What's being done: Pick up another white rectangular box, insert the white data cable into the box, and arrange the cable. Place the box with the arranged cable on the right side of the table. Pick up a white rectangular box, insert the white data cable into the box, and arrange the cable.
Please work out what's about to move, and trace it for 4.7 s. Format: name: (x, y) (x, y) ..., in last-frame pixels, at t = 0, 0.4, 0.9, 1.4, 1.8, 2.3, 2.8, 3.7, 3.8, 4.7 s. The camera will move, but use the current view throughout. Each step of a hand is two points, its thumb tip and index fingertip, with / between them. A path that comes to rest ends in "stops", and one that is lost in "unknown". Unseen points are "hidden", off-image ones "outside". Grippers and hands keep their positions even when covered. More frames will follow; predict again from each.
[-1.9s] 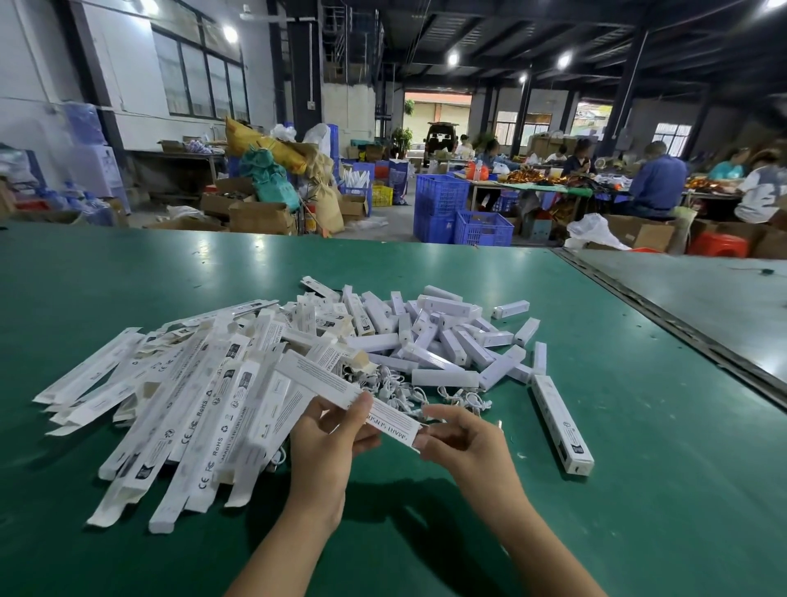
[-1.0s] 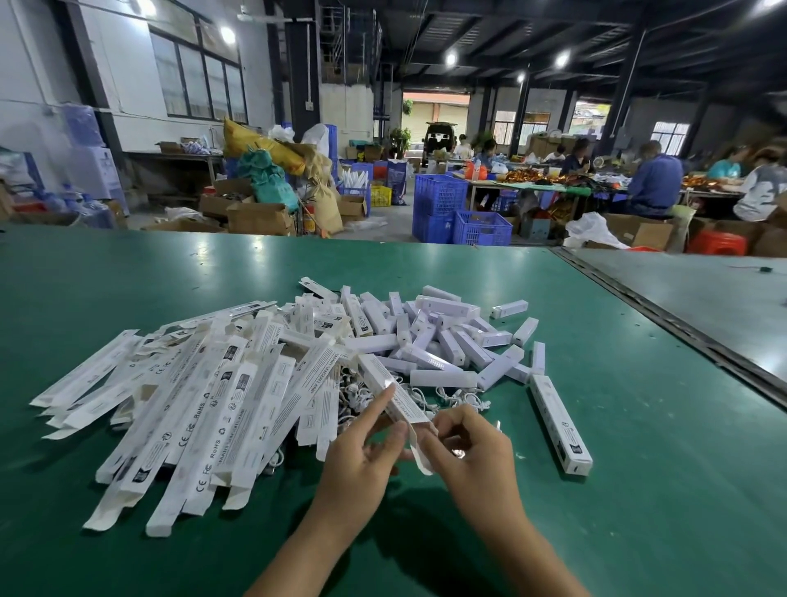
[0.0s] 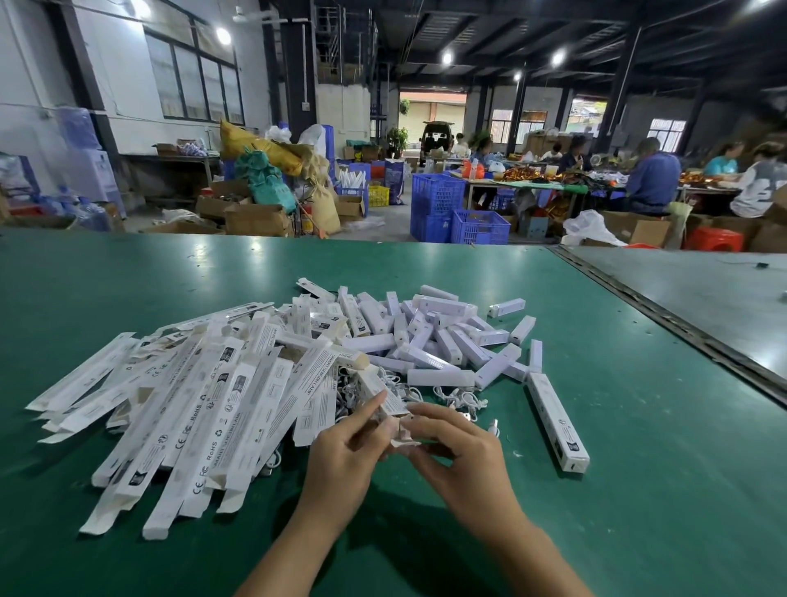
white rectangular box: (382, 401) (382, 401) (382, 400) (387, 402) (389, 404) (399, 394) (449, 353) (566, 404) (565, 404) (573, 412)
left hand: (393, 424)/(391, 391) (398, 419)/(399, 390) (394, 423)/(399, 393) (397, 427)/(406, 400) (396, 439)/(409, 409) (418, 443)/(415, 409) (398, 441)/(392, 387) (317, 429)/(297, 403) (313, 427)/(293, 403) (292, 423)/(281, 397)
right hand: (405, 445)/(403, 425) (408, 439)/(416, 411) (412, 434)/(412, 419) (413, 431)/(414, 424) (410, 439)/(419, 414) (405, 441)/(409, 426) (460, 404)/(470, 396) (573, 423)/(568, 422) (570, 417)/(566, 414) (469, 432)/(464, 429)

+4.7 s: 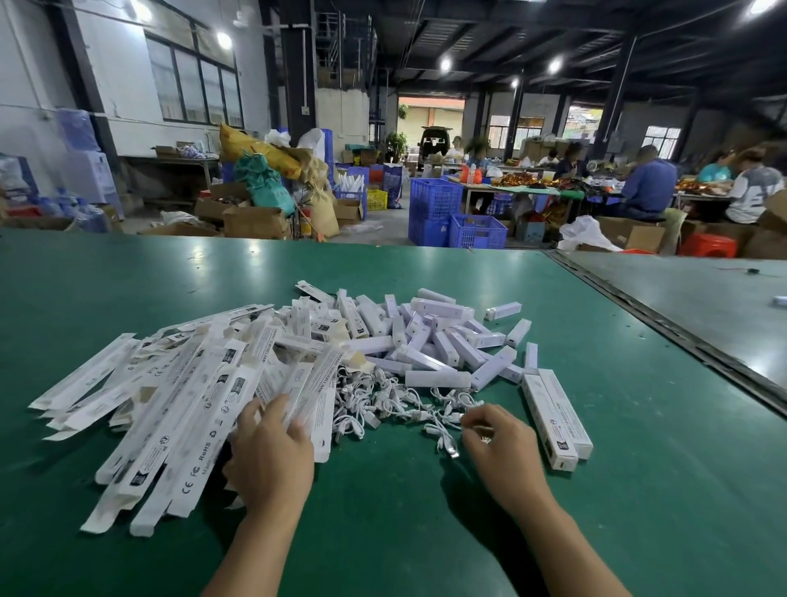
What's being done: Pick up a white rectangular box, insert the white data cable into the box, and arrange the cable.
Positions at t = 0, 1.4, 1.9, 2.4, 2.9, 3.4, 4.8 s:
white rectangular box: (271, 425) (354, 431) (351, 434) (392, 388) (389, 393) (382, 400) (390, 402)
left hand: (292, 422)/(281, 396) (358, 399)/(355, 386) (331, 394)/(348, 395) (371, 400)/(354, 373) (407, 439)/(373, 377) (394, 439)/(390, 393) (400, 434)/(403, 423)
right hand: (465, 432)/(460, 428) (381, 460)/(368, 438) (379, 467)/(370, 450) (410, 425)/(410, 411) (414, 443)/(413, 396) (426, 445)/(396, 402) (404, 467)/(408, 439)

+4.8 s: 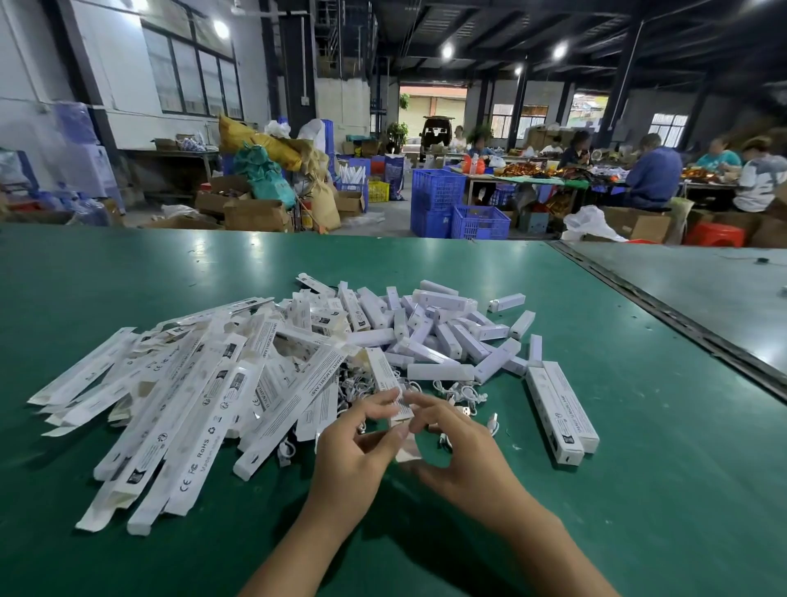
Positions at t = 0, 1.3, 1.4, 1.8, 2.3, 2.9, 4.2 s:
white rectangular box: (391, 396) (393, 390) (396, 392) (403, 395) (376, 398) (370, 411) (332, 399)
small white light bar: (441, 372) (441, 372) (441, 372) (441, 372) (441, 372) (437, 373) (437, 411)
left hand: (402, 428)/(405, 418) (406, 431)/(414, 421) (410, 432)/(412, 421) (412, 435)/(412, 425) (330, 414)/(330, 373) (384, 405)/(384, 408) (345, 392)/(347, 384)
right hand: (407, 462)/(411, 434) (409, 433)/(415, 425) (409, 433)/(418, 414) (411, 427)/(426, 397) (413, 441)/(414, 415) (440, 385)/(442, 373) (438, 427)/(435, 421)

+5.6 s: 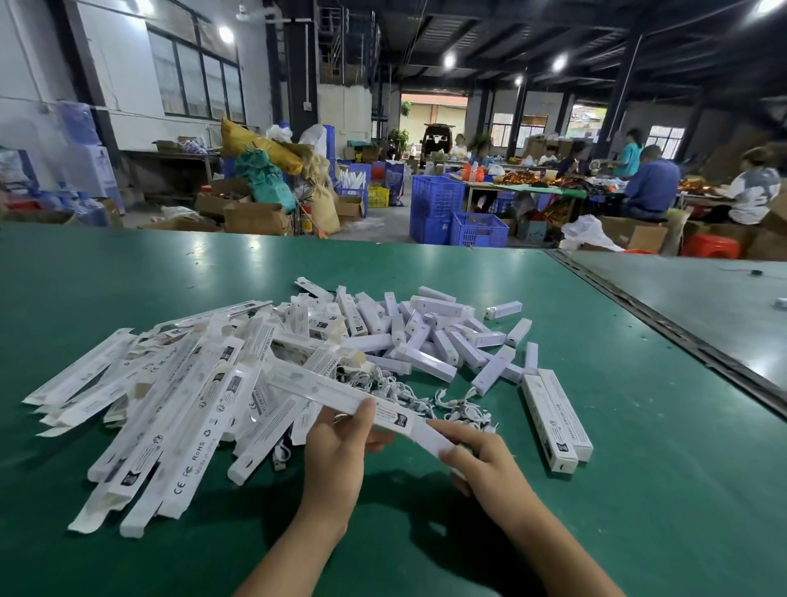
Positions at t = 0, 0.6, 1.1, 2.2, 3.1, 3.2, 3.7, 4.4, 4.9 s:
white rectangular box: (343, 398) (360, 408) (359, 410) (361, 409) (365, 413) (367, 413) (364, 412) (355, 408) (342, 409)
small white light bar: (438, 443) (451, 431) hidden hidden hidden hidden hidden hidden hidden
left hand: (367, 401)/(373, 401) (387, 411)/(393, 411) (391, 414)/(393, 407) (390, 414)/(397, 409) (392, 418)/(403, 406) (392, 416)/(404, 407) (391, 418)/(402, 412) (378, 405)/(392, 413) (363, 405)/(373, 417)
right hand: (438, 451)/(416, 429) (438, 423)/(464, 417) (444, 423)/(452, 405) (438, 425)/(449, 408) (446, 424)/(457, 402) (453, 417)/(463, 400) (435, 431)/(427, 423) (461, 402)/(462, 403) (452, 443)/(442, 434)

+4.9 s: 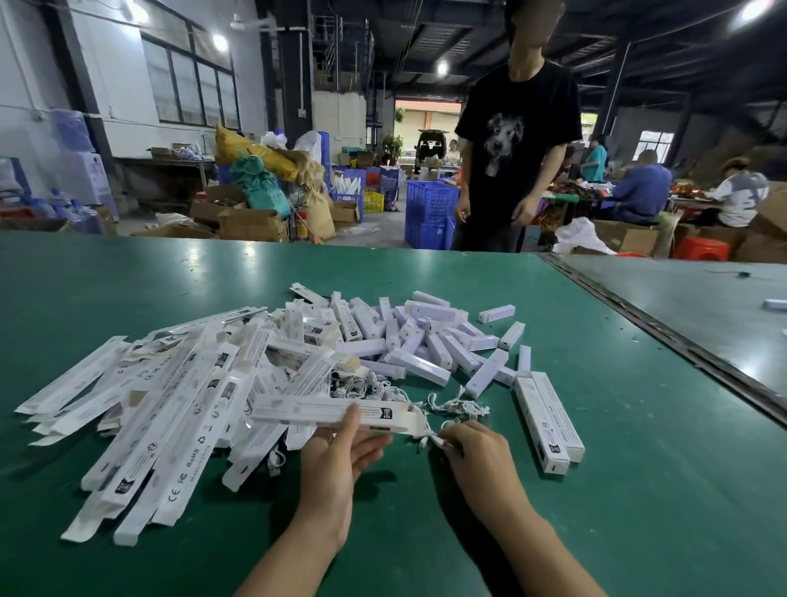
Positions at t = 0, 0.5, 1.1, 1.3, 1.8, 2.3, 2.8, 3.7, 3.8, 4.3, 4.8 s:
white rectangular box: (337, 414) (335, 412) (354, 414) (356, 413) (362, 414) (344, 412) (347, 412) (363, 419) (365, 418) (384, 412) (387, 419)
coiled white data cable: (445, 434) (437, 419) (416, 445) (418, 444) (425, 444) (431, 426) (423, 430) (428, 439) (426, 443) hidden hidden
left hand: (358, 409)/(368, 422) (357, 407)/(369, 415) (359, 405)/(391, 408) (360, 404)/(392, 406) (365, 406)/(400, 410) (367, 412)/(376, 414) (373, 415)/(380, 415) (378, 418)/(390, 433) (377, 419)/(391, 436) (402, 438)/(370, 391) (425, 459)/(413, 419)
right hand: (446, 446)/(436, 437) (442, 431)/(443, 407) (409, 448)/(403, 441) (413, 445)/(405, 433) (427, 440)/(409, 424) (423, 437)/(430, 427) (422, 448)/(426, 422) (421, 450)/(439, 436) (418, 456)/(428, 438) (411, 471)/(423, 466) (419, 447)/(428, 451)

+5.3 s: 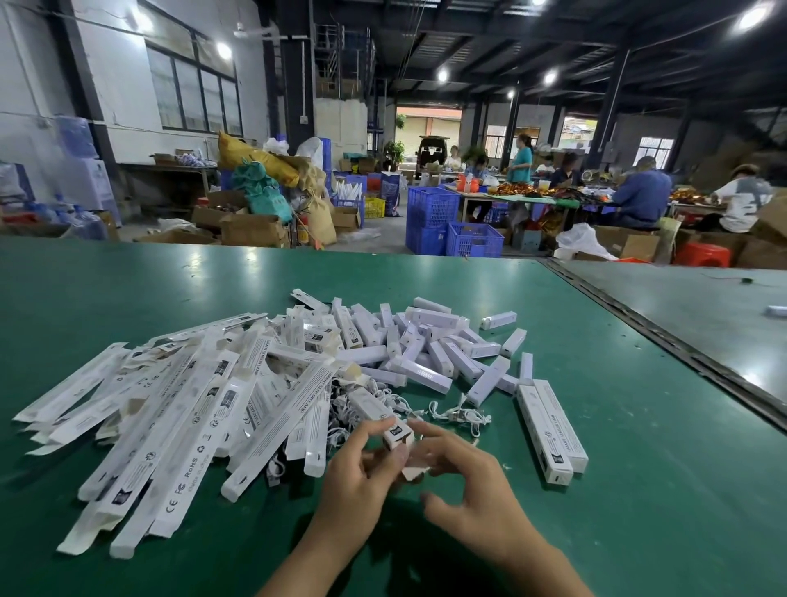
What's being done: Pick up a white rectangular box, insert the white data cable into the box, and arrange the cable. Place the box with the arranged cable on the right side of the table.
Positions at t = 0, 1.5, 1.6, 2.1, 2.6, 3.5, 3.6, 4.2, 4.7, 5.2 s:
white rectangular box: (382, 423) (381, 414) (388, 426) (390, 410) (579, 398) (580, 424) stops
white rectangular box: (279, 427) (279, 427) (279, 427) (279, 427) (282, 425) (343, 383) (335, 401) (375, 425) (369, 449) (395, 409)
left hand: (404, 449)/(401, 421) (426, 463)/(416, 431) (429, 466)/(416, 435) (410, 469)/(429, 420) (322, 444)/(296, 400) (373, 422)/(355, 418) (391, 426)/(373, 429) (383, 423)/(383, 407) (353, 418)/(361, 407) (405, 448)/(377, 398)
right hand: (424, 493)/(404, 459) (419, 462)/(417, 458) (419, 459)/(422, 451) (412, 464)/(419, 440) (594, 426)/(605, 422) (463, 449)/(458, 443) (433, 464)/(429, 457) (401, 492)/(399, 460) (406, 483)/(407, 474) (419, 461)/(436, 447)

